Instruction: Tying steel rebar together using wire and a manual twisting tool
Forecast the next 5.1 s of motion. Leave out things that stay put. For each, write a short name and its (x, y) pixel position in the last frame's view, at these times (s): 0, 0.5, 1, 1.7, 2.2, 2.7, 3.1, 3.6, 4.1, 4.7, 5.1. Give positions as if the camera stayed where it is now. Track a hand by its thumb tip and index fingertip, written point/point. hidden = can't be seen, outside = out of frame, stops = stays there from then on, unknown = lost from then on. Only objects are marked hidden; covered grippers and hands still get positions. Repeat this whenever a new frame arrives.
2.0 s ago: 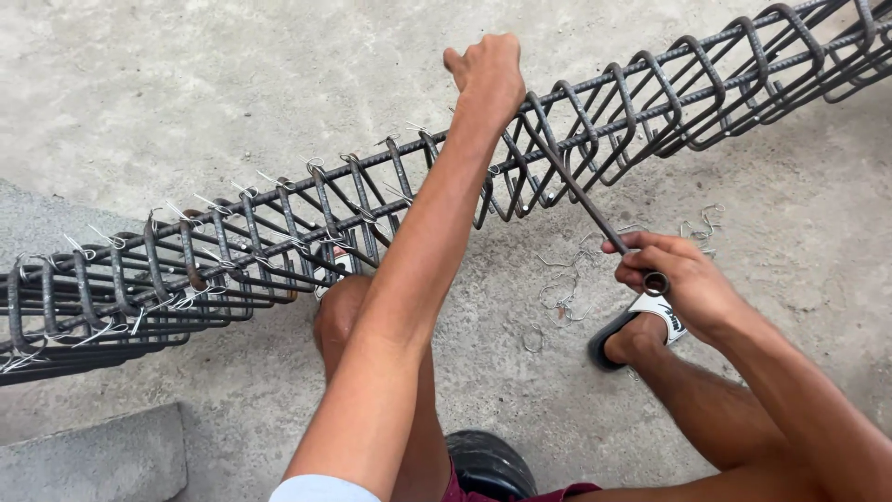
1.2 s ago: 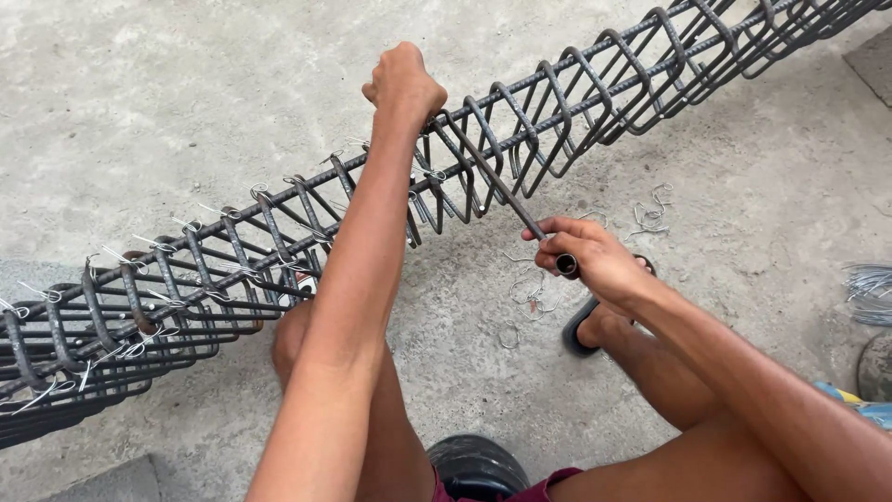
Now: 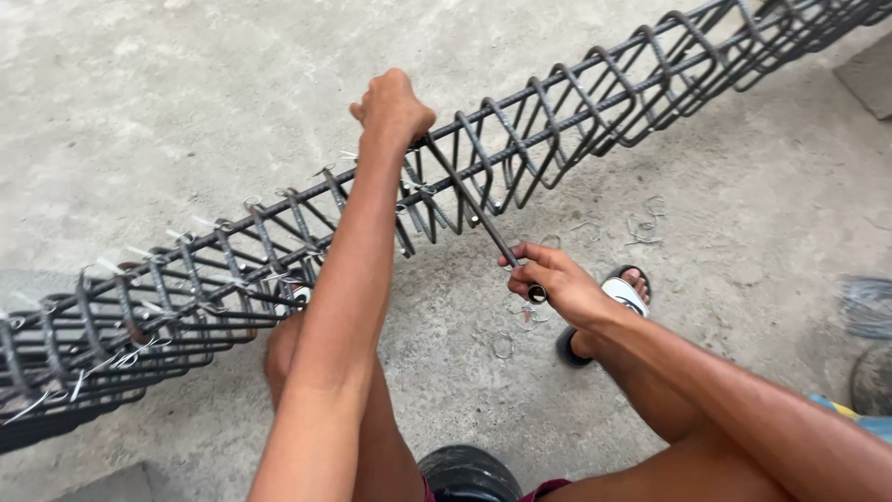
T-handled steel wire twisting hook: (481, 216) (473, 225) (486, 214) (481, 224) (484, 218) (499, 216) (516, 213) (506, 213) (494, 224) (541, 220) (527, 191)
left hand: (411, 121)/(417, 110) (410, 120)/(417, 111) (410, 120)/(420, 112) (411, 117)/(423, 104) (416, 111)/(424, 100) (414, 113)/(426, 110) (448, 116)/(429, 127) (438, 121)/(420, 149) (439, 124)/(423, 150) (444, 111)/(432, 139) (448, 108)/(428, 135)
right hand: (521, 268)/(502, 264) (507, 278)/(487, 275) (522, 274)/(519, 261) (506, 289)/(492, 279) (511, 281)/(493, 272) (546, 267)/(514, 261) (583, 273)/(544, 274) (562, 292)/(565, 283) (513, 319)/(547, 294) (562, 323)/(589, 287) (568, 270)/(591, 241)

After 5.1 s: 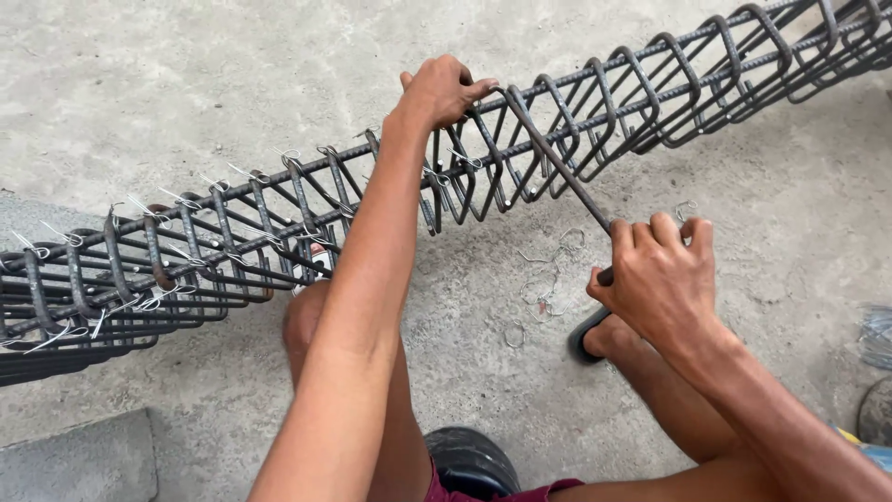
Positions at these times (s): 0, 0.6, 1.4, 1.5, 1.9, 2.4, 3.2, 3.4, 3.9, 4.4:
T-handled steel wire twisting hook: (569, 176) (556, 173) (557, 170) (563, 167) (553, 170) (511, 188) (516, 194) (516, 190) (510, 199) (514, 198)
left hand: (495, 82)/(470, 108) (500, 89)/(474, 105) (488, 84)/(476, 96) (487, 81)/(477, 87) (478, 88)/(468, 107) (478, 91)/(467, 106) (485, 91)/(471, 106) (485, 88)/(471, 103) (477, 93)/(460, 95) (469, 95)/(467, 106)
right hand: (601, 262)/(629, 235) (604, 256)/(623, 235) (627, 219)/(620, 188) (632, 211)/(621, 176) (620, 211)/(625, 215) (532, 289)/(543, 246) (536, 281)/(549, 271) (532, 282)/(547, 272) (531, 278)/(551, 277) (536, 276)/(555, 277)

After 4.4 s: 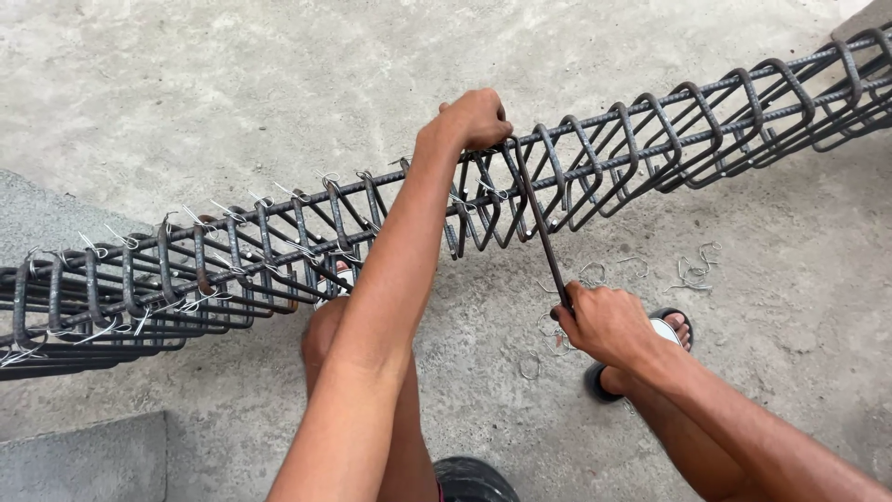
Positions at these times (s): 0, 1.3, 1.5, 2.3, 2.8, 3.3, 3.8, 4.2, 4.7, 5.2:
T-handled steel wire twisting hook: (542, 227) (571, 210) (579, 199) (577, 214) (564, 218) (571, 220) (596, 216) (617, 201) (628, 198) (631, 200)
left hand: (504, 129)/(501, 139) (506, 128)/(502, 131) (501, 125)/(502, 132) (496, 126)/(500, 129) (488, 125)/(492, 128) (489, 120)/(493, 128) (487, 134)/(498, 139) (493, 147)/(506, 146) (521, 204)/(507, 134) (522, 203)/(496, 162)
right hand: (561, 305)/(579, 307) (619, 274)/(627, 273) (627, 254)/(641, 241) (622, 280)/(621, 289) (599, 286)/(603, 301) (622, 282)/(621, 285) (646, 268)/(654, 277) (679, 245)/(691, 248) (682, 239)/(690, 242) (688, 241)/(694, 242)

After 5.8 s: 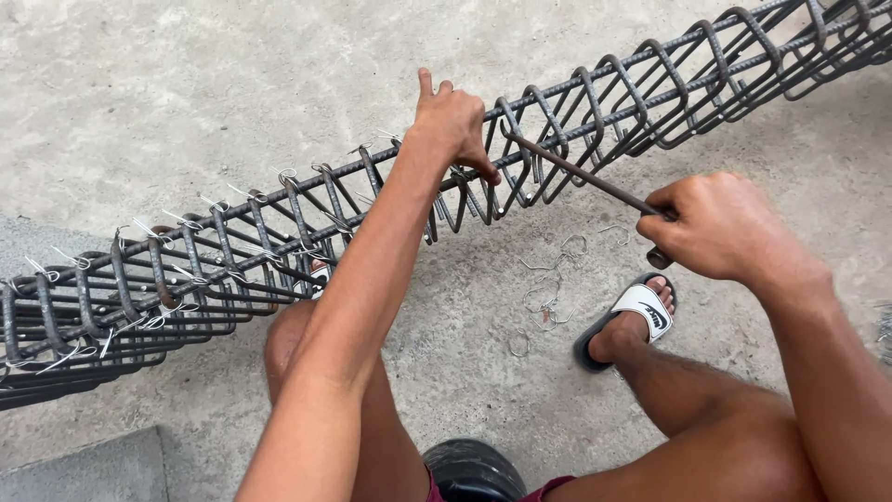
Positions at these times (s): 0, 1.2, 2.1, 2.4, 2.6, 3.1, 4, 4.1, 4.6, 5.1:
T-handled steel wire twisting hook: (595, 181) (787, 172) (704, 313) (705, 301) (703, 298) (704, 294) (697, 311) (702, 326) (720, 348) (805, 199)
short looped piece of tie wire: (517, 343) (517, 343) (517, 343) (522, 341) (525, 339) (533, 336) (501, 340) (501, 336) (519, 305) (529, 183)
left hand: (495, 181)/(462, 149) (449, 104)/(466, 107) (518, 348)/(520, 346) (523, 356)/(529, 348) (526, 352)/(530, 348) (522, 345)/(528, 336) (503, 351)/(504, 348) (504, 339)/(506, 336) (528, 321)/(513, 319) (538, 186)/(515, 197)
right hand: (652, 221)/(656, 218) (817, 244)/(807, 253) (722, 328)/(739, 349) (717, 299)/(741, 331) (711, 292)/(732, 326) (703, 277)/(728, 314) (693, 304)/(716, 343) (698, 310)/(718, 347) (732, 345)/(734, 376) (803, 272)/(801, 293)

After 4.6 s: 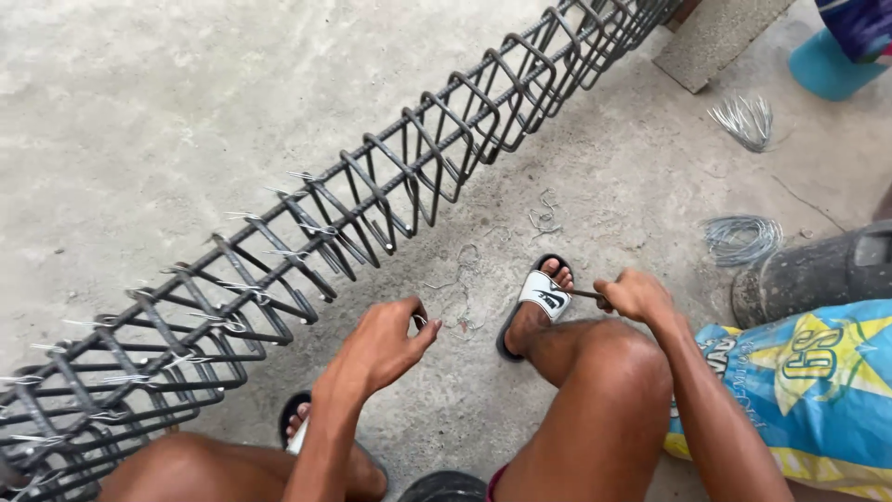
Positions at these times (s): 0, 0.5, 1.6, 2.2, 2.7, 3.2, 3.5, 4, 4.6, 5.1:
T-handled steel wire twisting hook: (590, 294) (590, 163) (390, 139) (368, 138) (341, 126) stops
short looped piece of tie wire: (421, 321) (373, 206) hidden hidden (314, 163) (348, 190) (343, 214) (374, 249) (358, 227) (353, 225)
left hand: (433, 331)/(420, 335) (396, 210)/(381, 225) (352, 251)/(340, 272) (372, 229)/(368, 251) (341, 172)/(352, 196) (379, 198)/(378, 231) (380, 235)/(356, 264) (389, 279)/(380, 304) (370, 241)/(369, 276) (376, 242)/(361, 273)
right hand: (598, 289)/(609, 312) (612, 216)/(618, 231) (429, 184)/(440, 181) (417, 182)/(420, 164) (397, 185)/(376, 201) (432, 211)/(435, 242) (413, 243)/(425, 275) (418, 270)/(436, 291) (403, 254)/(402, 273) (399, 253)/(418, 280)

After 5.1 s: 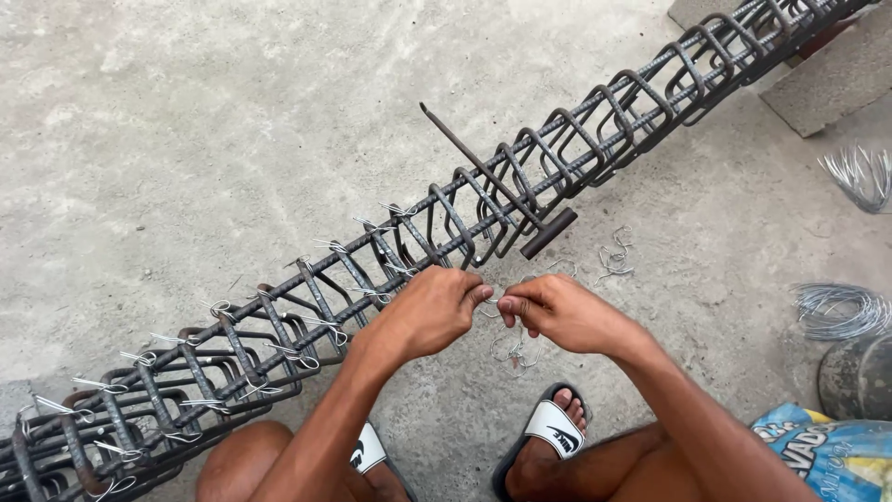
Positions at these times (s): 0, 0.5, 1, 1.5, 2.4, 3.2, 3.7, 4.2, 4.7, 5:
short looped piece of tie wire: (492, 304) (493, 317) (492, 282) hidden hidden hidden hidden (459, 363) (466, 349) (464, 348)
left hand: (486, 293)/(463, 322) (486, 311)/(468, 329) (480, 266)/(471, 287) (482, 279)/(463, 309) (492, 300)/(454, 315) (503, 312)/(454, 354) (491, 315)/(453, 363) (492, 321)/(438, 359) (475, 306)/(431, 349) (467, 303)/(433, 357)
right hand: (504, 303)/(521, 335) (510, 320)/(524, 349) (510, 287)/(509, 316) (480, 299)/(483, 306) (477, 329)/(483, 346) (467, 361)/(478, 388) (468, 369)/(490, 400) (465, 367)/(487, 385) (477, 376)/(499, 398) (475, 368)/(499, 393)

